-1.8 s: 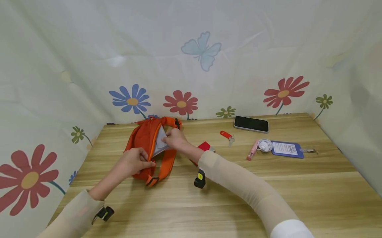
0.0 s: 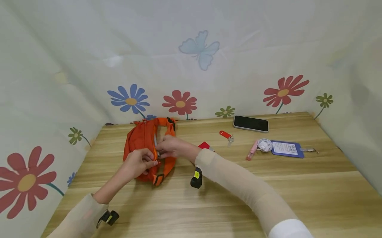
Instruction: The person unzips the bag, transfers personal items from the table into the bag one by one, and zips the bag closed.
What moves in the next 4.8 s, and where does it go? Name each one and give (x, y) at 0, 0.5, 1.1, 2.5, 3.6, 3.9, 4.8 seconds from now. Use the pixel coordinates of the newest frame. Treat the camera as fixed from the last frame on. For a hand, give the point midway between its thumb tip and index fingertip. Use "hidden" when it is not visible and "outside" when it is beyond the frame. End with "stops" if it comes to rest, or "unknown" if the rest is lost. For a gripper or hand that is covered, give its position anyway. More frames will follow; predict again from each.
red card holder: (204, 145) (204, 145) (204, 145) (204, 145) (204, 145) (204, 145) (193, 156)
left hand: (153, 161) (152, 161) (148, 159) (146, 158) (148, 153) (148, 144) (148, 143)
right hand: (153, 148) (154, 150) (151, 151) (152, 154) (178, 142) (183, 145) (190, 154)

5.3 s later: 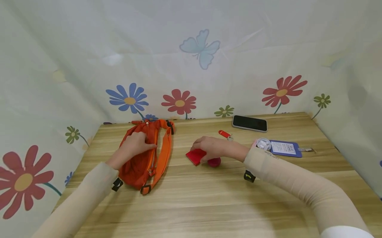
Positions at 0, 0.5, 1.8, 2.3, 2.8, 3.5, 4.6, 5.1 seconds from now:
red card holder: (196, 156) (195, 156) (192, 152) (190, 148) (186, 144) (183, 143) (172, 141) (168, 141)
left hand: (148, 146) (151, 146) (144, 144) (144, 144) (143, 145) (144, 145) (141, 139) (143, 138)
right hand: (192, 156) (191, 156) (190, 154) (187, 149) (185, 145) (181, 143) (168, 138) (167, 137)

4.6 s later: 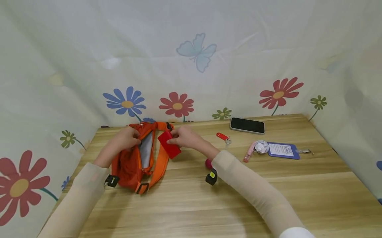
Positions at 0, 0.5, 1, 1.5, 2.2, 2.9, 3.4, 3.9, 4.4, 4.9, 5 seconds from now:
red card holder: (169, 144) (166, 144) (160, 142) (157, 141) (153, 140) (151, 144) (150, 147) hidden hidden hidden hidden
left hand: (138, 142) (141, 141) (143, 141) (144, 139) (145, 140) (147, 138) stops
right hand: (166, 141) (165, 140) (160, 137) (157, 136) (153, 136) (150, 139) (150, 142) (148, 143) (149, 143) (158, 141) (161, 141)

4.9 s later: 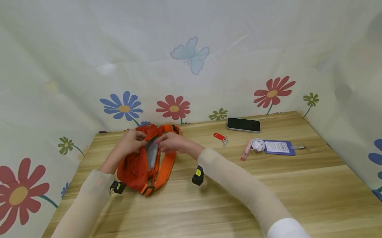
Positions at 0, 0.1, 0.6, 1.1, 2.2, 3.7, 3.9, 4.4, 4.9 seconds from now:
right hand: (156, 144) (159, 143) (169, 148) (176, 151) (199, 153) (223, 129) (225, 125) (233, 123) (235, 125)

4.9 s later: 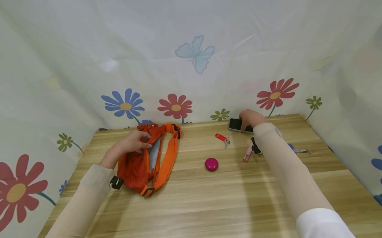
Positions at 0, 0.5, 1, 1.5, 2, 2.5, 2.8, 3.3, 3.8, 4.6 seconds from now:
light blue smartphone: (245, 126) (245, 126) (245, 127) (247, 124) (247, 122) (241, 125) (237, 126) (234, 126) stops
right hand: (237, 126) (237, 129) (237, 131) (238, 126) (238, 123) (230, 125) (227, 126) (226, 125) (226, 124) (224, 121)

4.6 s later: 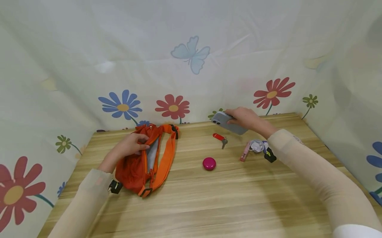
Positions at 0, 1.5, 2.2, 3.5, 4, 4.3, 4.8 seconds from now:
light blue smartphone: (229, 123) (219, 126) (211, 130) (169, 145) (157, 146) (151, 144) (151, 145)
left hand: (148, 144) (148, 143) (144, 141) (141, 136) stops
right hand: (221, 120) (210, 123) (203, 126) (167, 137) (159, 136) (155, 135) (153, 136)

